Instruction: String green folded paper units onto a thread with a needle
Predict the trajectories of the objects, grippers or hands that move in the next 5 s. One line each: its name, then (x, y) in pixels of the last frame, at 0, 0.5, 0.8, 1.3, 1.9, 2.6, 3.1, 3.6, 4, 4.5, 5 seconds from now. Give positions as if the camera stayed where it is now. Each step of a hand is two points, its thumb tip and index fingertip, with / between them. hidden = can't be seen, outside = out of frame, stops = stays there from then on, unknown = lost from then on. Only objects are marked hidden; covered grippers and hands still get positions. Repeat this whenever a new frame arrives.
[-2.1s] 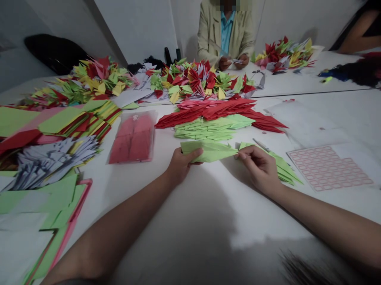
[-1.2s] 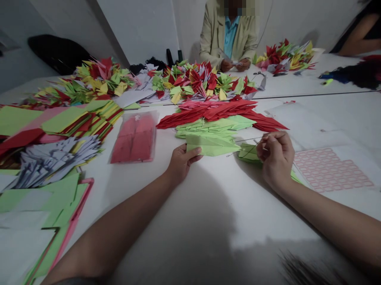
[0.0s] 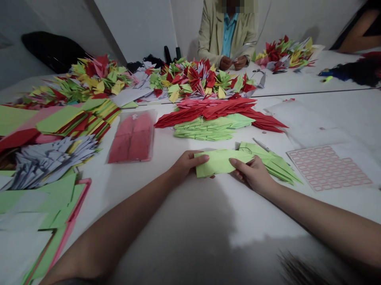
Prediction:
strung stack of green folded paper units: (221, 162) (221, 159) (221, 159) (220, 148) (224, 155) (223, 157) (224, 159) (222, 164) (221, 164) (220, 166) (220, 171)
left hand: (212, 159)/(216, 160) (218, 164)/(211, 170) (217, 163)/(207, 173) (217, 165)/(213, 160) (223, 177)/(216, 173) (222, 173)/(215, 175) (221, 168)/(217, 171) (221, 172)/(217, 174) (222, 173)/(214, 173) (221, 173)/(213, 176) (218, 167)/(201, 178)
right hand: (230, 161)/(239, 177) (226, 164)/(226, 175) (225, 166)/(229, 175) (224, 167)/(226, 170) (234, 156)/(236, 164) (233, 156)/(238, 166) (223, 170)/(225, 175) (230, 164)/(235, 181) (233, 159)/(236, 172) (231, 160)/(234, 173) (224, 169)/(224, 168)

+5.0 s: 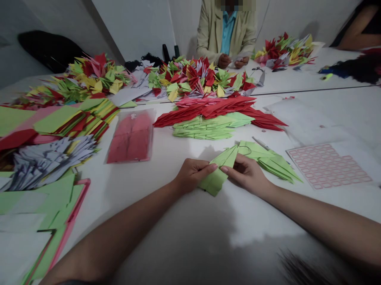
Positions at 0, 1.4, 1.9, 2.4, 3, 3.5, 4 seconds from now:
strung stack of green folded paper units: (218, 170) (179, 158) stops
fanned bunch of green folded paper units: (268, 161) (268, 161) (273, 161) (259, 156) (231, 149) (215, 148) (215, 146)
small stack of green folded paper units: hidden hidden hidden hidden (251, 153) (267, 146) (243, 149)
needle with black thread: (244, 150) (244, 150) (239, 151) (234, 152) (206, 153) (202, 155) (204, 152)
left hand: (217, 167)/(200, 178) (214, 161)/(218, 153) (257, 166)/(264, 141) (245, 161)/(254, 135) (219, 159)/(223, 136) (210, 157)/(216, 140) (218, 159)/(215, 137)

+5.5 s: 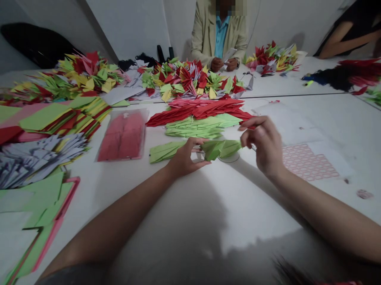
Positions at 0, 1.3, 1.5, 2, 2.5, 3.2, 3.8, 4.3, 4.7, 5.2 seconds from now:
fanned bunch of green folded paper units: (219, 149) (219, 159) (221, 160) (200, 138) (206, 142) (202, 140) (208, 154) (210, 153) (203, 155) (201, 155)
needle with black thread: (231, 161) (228, 162) (229, 163) (219, 161) (219, 163) (223, 163) hidden hidden hidden (221, 162)
left hand: (211, 165)/(204, 147) (217, 172)/(218, 142) (216, 173)/(227, 156) (204, 146)/(203, 141) (203, 147)/(205, 152) (200, 150)/(204, 139) (201, 150)/(199, 158) (210, 155)/(212, 151) (208, 152)/(205, 151) (209, 161)/(210, 148)
right hand: (254, 129)/(248, 127) (228, 144)/(233, 143) (227, 142)/(232, 136) (227, 150)/(227, 151) (228, 154)/(227, 155) (229, 143)/(229, 141) (210, 163)/(224, 170) (209, 168)/(220, 176) (207, 173)/(215, 173) (229, 141)/(228, 142)

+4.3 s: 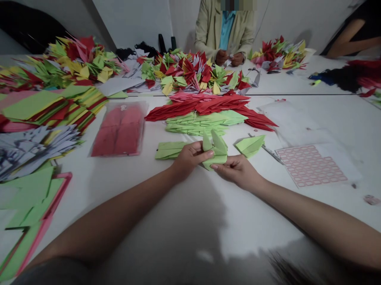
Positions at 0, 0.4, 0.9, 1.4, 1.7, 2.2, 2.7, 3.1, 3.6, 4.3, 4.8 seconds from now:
fanned bunch of green folded paper units: (215, 151) (207, 154) (205, 153) (209, 150) (209, 155) (211, 158) stops
left hand: (216, 154)/(217, 149) (212, 151)/(209, 149) (213, 160)/(215, 146) (211, 159)/(214, 149) (217, 163)/(216, 145) (216, 167)/(218, 149) (216, 167)/(219, 150) (216, 167)/(218, 149) (217, 166)/(217, 148) (218, 165)/(218, 144) (218, 166)/(218, 144)
right hand: (213, 169)/(225, 177) (212, 173)/(220, 173) (238, 139)/(236, 141) (236, 140)/(234, 142) (232, 143)/(232, 142) (229, 149)/(226, 146) (228, 152)/(223, 150) (228, 153)/(222, 151) (224, 152)/(222, 149) (224, 148)/(225, 147) (225, 147)/(225, 147)

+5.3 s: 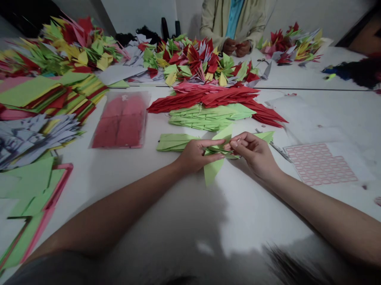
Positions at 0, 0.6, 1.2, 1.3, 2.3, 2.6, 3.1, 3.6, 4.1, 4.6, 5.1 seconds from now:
left hand: (226, 159)/(224, 141) (227, 161)/(225, 143) (225, 159)/(223, 144) (225, 159)/(224, 144) (225, 159)/(220, 156) (225, 160)/(218, 158) (226, 159)/(214, 162) (224, 156)/(214, 159) (224, 157)/(214, 160) (223, 154)/(213, 158) (224, 155)/(211, 160)

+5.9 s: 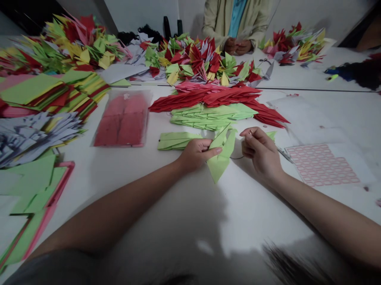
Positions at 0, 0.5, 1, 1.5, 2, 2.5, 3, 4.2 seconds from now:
needle with black thread: (238, 158) (238, 148) (240, 148) (243, 151) (245, 152) (248, 152) (242, 150) hidden
left hand: (223, 151)/(221, 155) (222, 149)/(212, 157) (220, 149)/(213, 158) (225, 158)/(215, 159) (223, 156)/(209, 160) (222, 155)/(207, 159) (223, 154)/(216, 152) (216, 153)/(223, 150)
right hand: (245, 134)/(243, 136) (226, 151)/(231, 155) (226, 150)/(234, 156) (226, 153)/(246, 160) (227, 152)/(246, 161) (227, 153)/(249, 160) (227, 152)/(231, 156) (237, 158)/(231, 154)

